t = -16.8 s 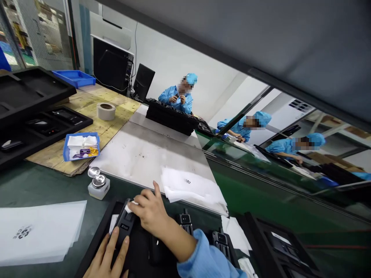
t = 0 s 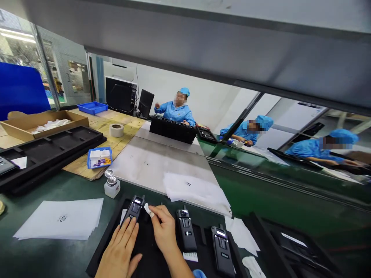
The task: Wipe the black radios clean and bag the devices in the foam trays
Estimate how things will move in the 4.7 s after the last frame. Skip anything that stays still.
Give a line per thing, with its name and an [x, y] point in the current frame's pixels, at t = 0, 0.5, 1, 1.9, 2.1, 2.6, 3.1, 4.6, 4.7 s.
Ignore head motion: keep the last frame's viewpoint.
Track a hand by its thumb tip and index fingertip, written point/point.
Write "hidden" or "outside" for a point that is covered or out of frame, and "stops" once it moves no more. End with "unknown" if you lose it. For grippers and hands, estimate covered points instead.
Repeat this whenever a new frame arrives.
small white wiping cloth: [148, 209] [136, 200] [138, 201] [168, 211] [155, 210] [193, 204] [195, 215] [194, 217] [210, 219]
left hand: [134, 246]/[139, 226] [136, 242]/[138, 219] [137, 240]/[139, 216] [160, 257]/[170, 244] [158, 255]/[170, 242] [174, 261]/[184, 246] [189, 264]/[199, 250] [183, 260]/[207, 249] [185, 260]/[207, 249]
right hand: [155, 212]/[148, 207] [140, 201]/[134, 201] [142, 200]/[136, 203] [172, 210]/[165, 213] [163, 210]/[156, 212] [199, 204]/[191, 206] [199, 214]/[192, 216] [201, 217]/[195, 218] [216, 217]/[209, 218]

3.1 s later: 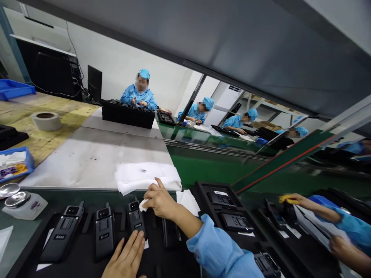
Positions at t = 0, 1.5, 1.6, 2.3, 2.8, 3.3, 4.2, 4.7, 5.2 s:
small white wiping cloth: [143, 205] [142, 207] [156, 204] [180, 210] [188, 218] [176, 236] [172, 240] [131, 225] [135, 234]
left hand: [133, 259]/[144, 240] [128, 258]/[148, 240] [130, 257]/[148, 240] [166, 262]/[181, 243] [168, 263]/[180, 247] [171, 270]/[177, 254] outside/[168, 262] unknown
right hand: [147, 202]/[140, 207] [149, 205]/[143, 208] [162, 200]/[155, 204] [182, 207]/[174, 210] [197, 220]/[187, 218] [177, 234]/[170, 231] [180, 239]/[168, 239] [137, 232]/[132, 228] [136, 231]/[133, 227]

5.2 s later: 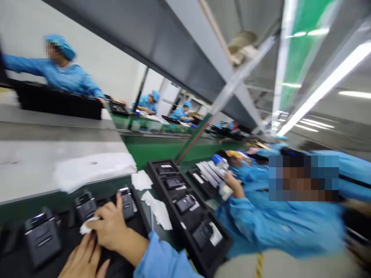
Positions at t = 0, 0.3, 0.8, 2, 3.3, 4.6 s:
small white wiping cloth: [88, 225] [53, 236] [35, 262] outside outside outside
left hand: [103, 261]/[103, 241] [76, 274]/[82, 251] outside/[56, 269] outside outside outside
right hand: [89, 222]/[86, 220] [70, 225]/[52, 232] [42, 252]/[27, 261] [3, 228]/outside outside outside

